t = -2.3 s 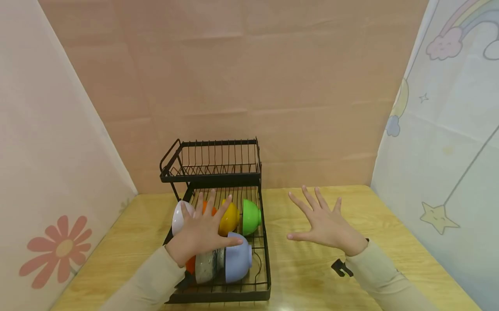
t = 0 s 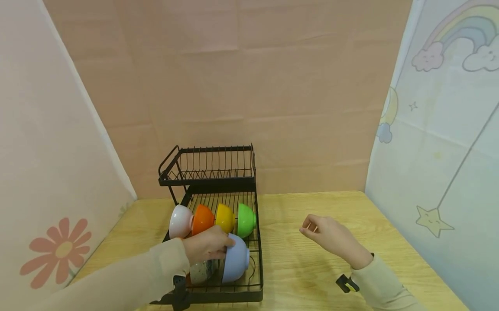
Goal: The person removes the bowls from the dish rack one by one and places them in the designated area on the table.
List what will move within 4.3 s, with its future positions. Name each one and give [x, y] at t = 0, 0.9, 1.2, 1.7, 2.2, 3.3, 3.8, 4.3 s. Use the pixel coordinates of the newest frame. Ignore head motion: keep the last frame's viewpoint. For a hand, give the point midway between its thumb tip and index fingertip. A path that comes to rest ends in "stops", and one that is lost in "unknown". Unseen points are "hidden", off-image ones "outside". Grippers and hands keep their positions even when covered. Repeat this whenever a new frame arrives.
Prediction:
light blue bowl: [235, 258] [262, 223] [269, 207] [266, 214] [266, 217] stops
left hand: [237, 246] [263, 224] [269, 234] [260, 239] [260, 242] stops
right hand: [306, 234] [304, 234] [303, 232] [304, 233] [304, 217] [279, 243] [282, 244] [284, 243]

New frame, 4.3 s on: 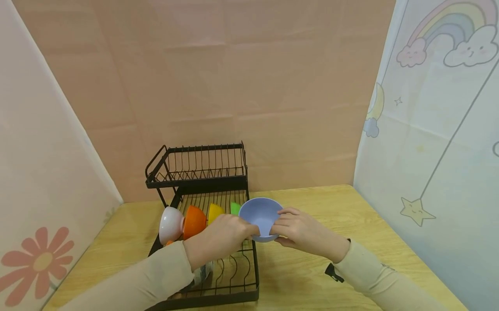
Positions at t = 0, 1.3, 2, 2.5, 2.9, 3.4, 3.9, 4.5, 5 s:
light blue bowl: [261, 219] [266, 216] [268, 215] [273, 207] [278, 194] [278, 192] [279, 198] stops
left hand: [257, 243] [236, 224] [237, 258] stops
right hand: [278, 241] [284, 237] [285, 236] [289, 227] [289, 210] [286, 202] [286, 206] [284, 213] [283, 214]

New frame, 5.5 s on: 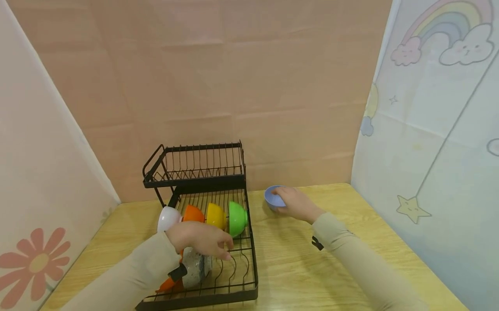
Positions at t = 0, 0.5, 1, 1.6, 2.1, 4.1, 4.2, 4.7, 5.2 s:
gray patterned ceramic bowl: [196, 269] [196, 269] [196, 269] [196, 269] [196, 269] [200, 260] [202, 258] [228, 230] [249, 217]
left hand: [234, 260] [235, 261] [236, 262] [216, 227] [197, 239] [200, 234] [202, 232] [230, 221] [247, 237]
right hand: [276, 203] [278, 228] [282, 244] stops

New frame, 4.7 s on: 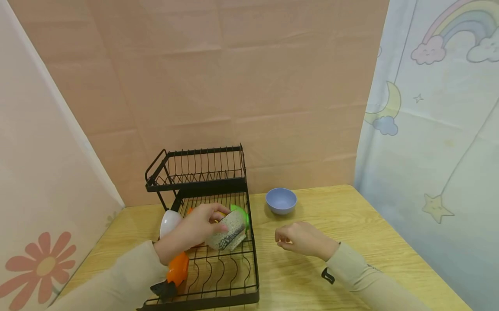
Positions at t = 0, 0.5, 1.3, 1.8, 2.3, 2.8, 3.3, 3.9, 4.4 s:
gray patterned ceramic bowl: [228, 232] [249, 218] [254, 219] [252, 217] [251, 216] [253, 216] [253, 217] stops
left hand: [231, 223] [248, 238] [252, 239] [249, 236] [249, 235] [250, 234] [250, 236] [254, 239] [257, 236]
right hand: [284, 247] [284, 247] [287, 239] [288, 195] [266, 230] [267, 238] [267, 238] [269, 240] [272, 240]

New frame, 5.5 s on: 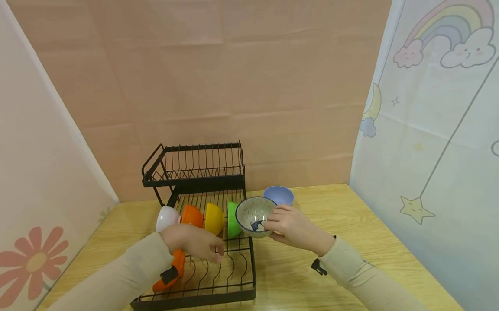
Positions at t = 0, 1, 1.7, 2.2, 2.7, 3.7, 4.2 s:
gray patterned ceramic bowl: [257, 216] [265, 205] [276, 185] [277, 192] [277, 196] stops
right hand: [273, 236] [277, 224] [283, 200] [284, 206] [284, 208] [280, 208] [277, 202]

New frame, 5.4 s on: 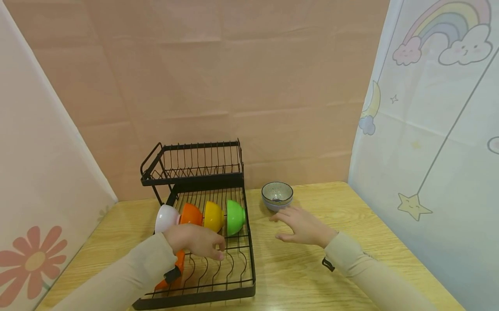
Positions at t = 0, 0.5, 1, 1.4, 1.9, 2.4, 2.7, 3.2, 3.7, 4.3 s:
orange bowl: [173, 269] [173, 269] [173, 269] [173, 269] [173, 269] [168, 270] [169, 269] [182, 255] [222, 219] [241, 220]
left hand: [225, 261] [225, 262] [219, 251] unknown
right hand: [277, 231] [285, 239] [287, 240] [284, 240] stops

